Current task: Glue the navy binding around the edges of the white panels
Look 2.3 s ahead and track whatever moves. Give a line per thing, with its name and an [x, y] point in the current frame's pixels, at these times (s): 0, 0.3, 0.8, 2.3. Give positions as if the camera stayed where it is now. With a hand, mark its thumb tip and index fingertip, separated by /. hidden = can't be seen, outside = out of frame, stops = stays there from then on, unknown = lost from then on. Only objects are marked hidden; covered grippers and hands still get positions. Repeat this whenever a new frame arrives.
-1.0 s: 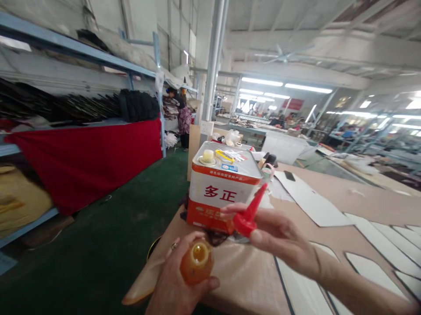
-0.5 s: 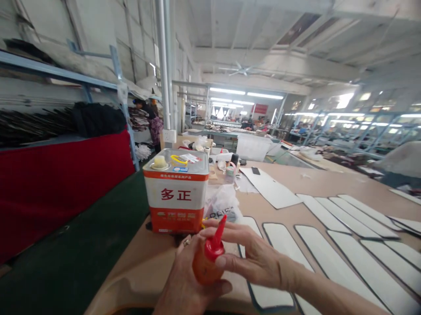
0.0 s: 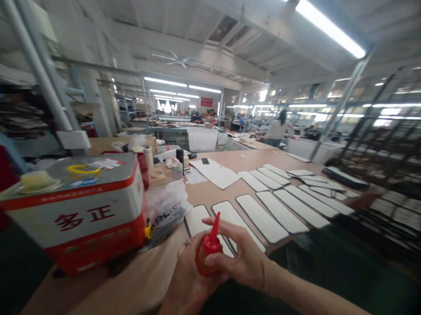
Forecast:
squeeze bottle of amber glue: [207, 261] [257, 277] outside outside
red nozzle cap: [212, 241] [271, 257] outside outside
left hand: [225, 269]/[218, 238] [282, 306]/[267, 251] outside/[408, 308] outside
right hand: [206, 267]/[204, 248] [279, 287]/[259, 265] outside outside

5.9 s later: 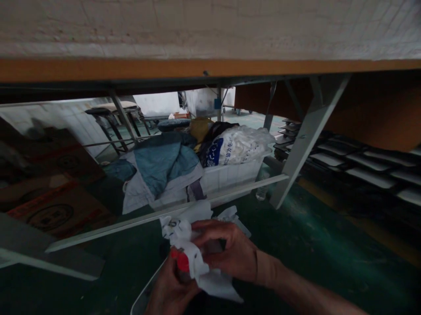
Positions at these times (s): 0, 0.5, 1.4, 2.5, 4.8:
squeeze bottle of amber glue: [186, 274] [188, 275] [185, 269] hidden [189, 266]
red nozzle cap: [182, 260] [184, 258] [181, 253] hidden [185, 251]
white cloth scrap with black writing: [199, 249] [202, 259] [202, 261] [201, 257] [211, 265]
left hand: [209, 274]/[191, 259] [210, 272]/[195, 253] [210, 274]/[192, 250] unknown
right hand: [196, 272]/[189, 251] [198, 271]/[203, 253] [194, 259]/[200, 247] [199, 237]/[194, 218] [200, 255]/[204, 248]

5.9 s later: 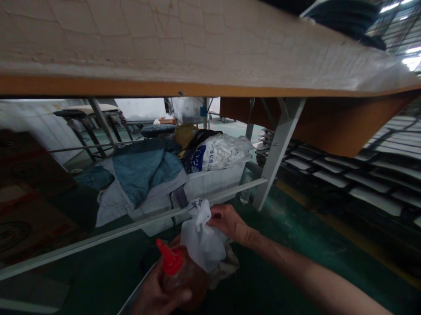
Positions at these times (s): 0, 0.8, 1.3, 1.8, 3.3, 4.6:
squeeze bottle of amber glue: [186, 280] [161, 268] [167, 272] hidden hidden [172, 298]
red nozzle cap: [171, 260] [146, 254] [158, 250] [166, 243] [163, 239] [167, 260]
white cloth scrap with black writing: [203, 239] [206, 230] [188, 241] stops
left hand: [191, 285]/[185, 248] [166, 271]/[163, 240] [176, 269]/[170, 236] unknown
right hand: [205, 223]/[209, 224] [187, 214]/[185, 210] [159, 274]/[149, 244] [160, 269]/[162, 237] [159, 256]/[157, 237] [155, 283]/[153, 273]

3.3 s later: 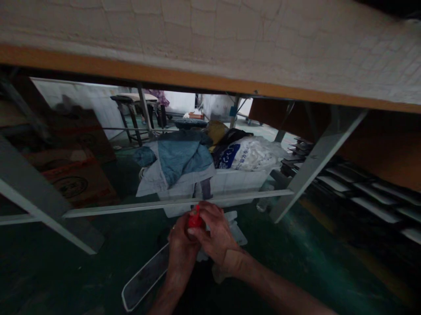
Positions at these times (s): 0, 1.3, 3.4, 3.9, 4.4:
squeeze bottle of amber glue: hidden [205, 274] [249, 242] [238, 255] [253, 257]
red nozzle cap: [196, 221] [203, 241] [245, 226] [233, 241] [257, 242]
right hand: [192, 235]/[192, 219] [198, 256]/[192, 247] unknown

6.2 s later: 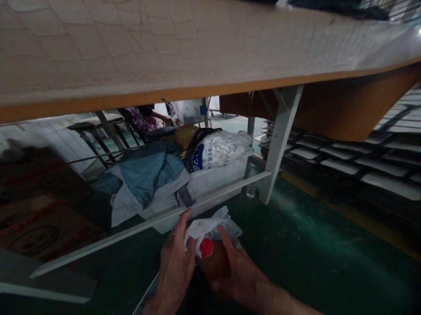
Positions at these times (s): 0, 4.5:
white cloth scrap with black writing: [201, 232] [164, 246]
left hand: [190, 234]/[186, 211] [175, 232]/[168, 223]

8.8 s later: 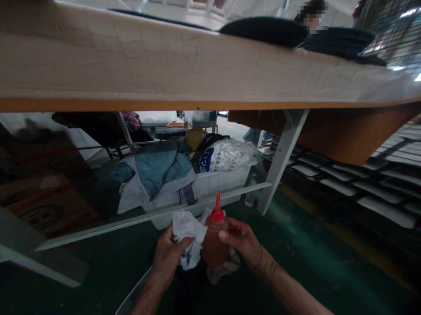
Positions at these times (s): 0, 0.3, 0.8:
squeeze bottle of amber glue: [216, 242] [216, 254] [215, 247]
red nozzle cap: [218, 214] [221, 226] [216, 219]
white cloth scrap with black writing: hidden [185, 222] [197, 219]
right hand: [221, 234]/[215, 226] [225, 252]/[215, 234] [222, 243]/[213, 230]

